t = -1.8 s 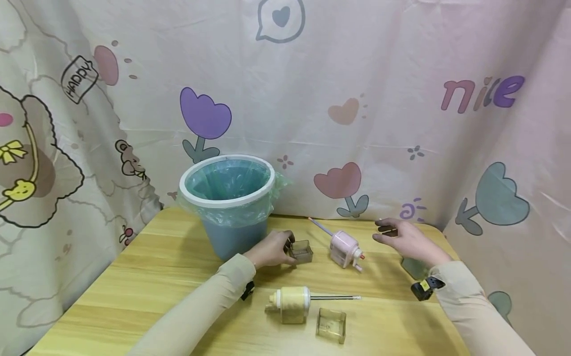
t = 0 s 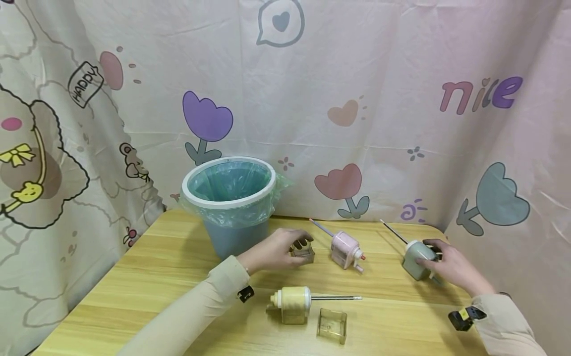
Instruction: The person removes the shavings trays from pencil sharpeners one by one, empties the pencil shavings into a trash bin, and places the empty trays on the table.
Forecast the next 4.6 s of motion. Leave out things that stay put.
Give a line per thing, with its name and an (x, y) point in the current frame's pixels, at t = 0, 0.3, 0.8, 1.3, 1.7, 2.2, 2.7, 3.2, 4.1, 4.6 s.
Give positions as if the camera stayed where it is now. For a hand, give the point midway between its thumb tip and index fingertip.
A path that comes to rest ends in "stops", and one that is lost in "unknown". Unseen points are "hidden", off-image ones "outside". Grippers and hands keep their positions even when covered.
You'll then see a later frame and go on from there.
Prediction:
green pencil sharpener with pencil: (418, 259) (418, 259) (421, 260) (419, 260) (416, 256) (408, 243) (391, 233) (375, 230) (338, 243) (331, 245)
clear gray-green shavings tray: hidden hidden hidden hidden hidden hidden (372, 239) (352, 236) (316, 252) (309, 254)
left hand: (306, 253) (311, 257) (318, 266) (309, 262) (304, 258) (304, 256) (306, 255) (309, 251) stops
right hand: (420, 252) (424, 255) (424, 258) (424, 257) (423, 252) (414, 241) (398, 231) (377, 227) (339, 239) (330, 243)

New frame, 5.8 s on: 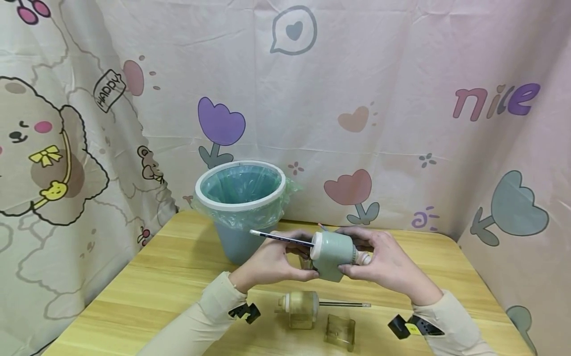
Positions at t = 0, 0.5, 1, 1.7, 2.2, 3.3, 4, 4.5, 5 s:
green pencil sharpener with pencil: (333, 254) (333, 254) (340, 253) (357, 252) (378, 256) (409, 267) (426, 278) (435, 283) (441, 284)
clear gray-green shavings tray: (309, 262) (308, 262) (313, 259) (311, 255) (306, 253) (295, 245) stops
left hand: (314, 262) (311, 262) (306, 259) (298, 256) (293, 254) (282, 248) stops
right hand: (333, 253) (333, 253) (341, 251) (359, 249) (378, 254) (411, 266) (431, 277) (440, 280) (447, 282)

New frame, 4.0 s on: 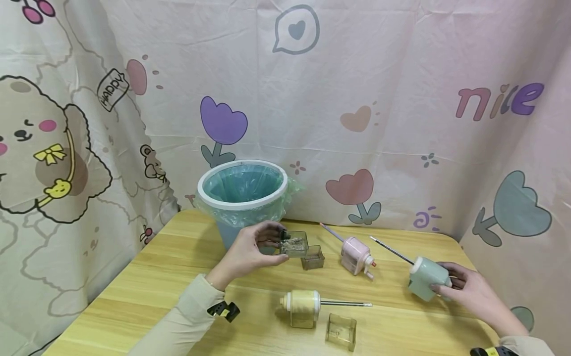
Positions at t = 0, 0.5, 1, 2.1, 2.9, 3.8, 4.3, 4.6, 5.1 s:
green pencil sharpener with pencil: (428, 278) (437, 283) (443, 284) stops
clear gray-green shavings tray: (294, 243) (293, 245) (292, 245) (283, 238) (270, 224) (244, 199) (232, 189) (227, 186) (225, 183)
left hand: (282, 247) (281, 247) (280, 247) (270, 241) (256, 226) (229, 200) (217, 190) (213, 187) (212, 185)
right hand: (433, 277) (442, 281) (449, 282) (443, 267) (400, 237) (321, 204) (290, 190) (279, 185) (275, 185)

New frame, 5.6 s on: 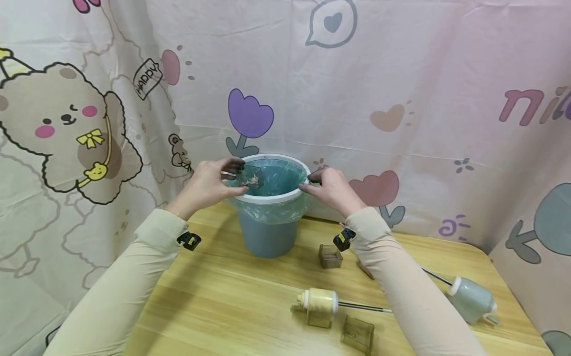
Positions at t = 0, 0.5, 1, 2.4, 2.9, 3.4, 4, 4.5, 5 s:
clear gray-green shavings tray: (250, 177) (250, 176) (250, 175) hidden hidden hidden hidden (271, 181) (316, 194)
left hand: (238, 177) (238, 175) (241, 175) (250, 173) (253, 172) (256, 174) (253, 173) (266, 177) (307, 194)

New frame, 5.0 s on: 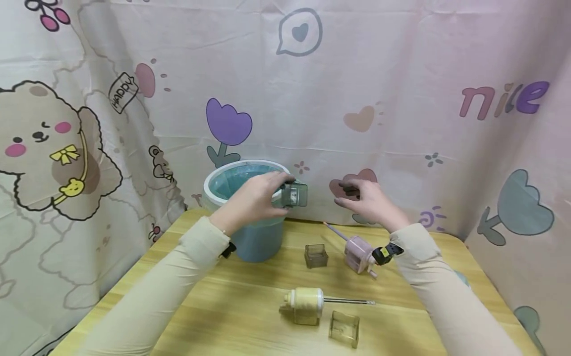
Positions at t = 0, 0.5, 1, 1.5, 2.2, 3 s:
clear gray-green shavings tray: (294, 195) (333, 227) (356, 250) (375, 264) (396, 283) (405, 299)
left hand: (286, 196) (323, 229) (344, 251) (364, 265) (385, 284) (391, 303)
right hand: (332, 192) (360, 207) (380, 219) (392, 228) (411, 237) (419, 240)

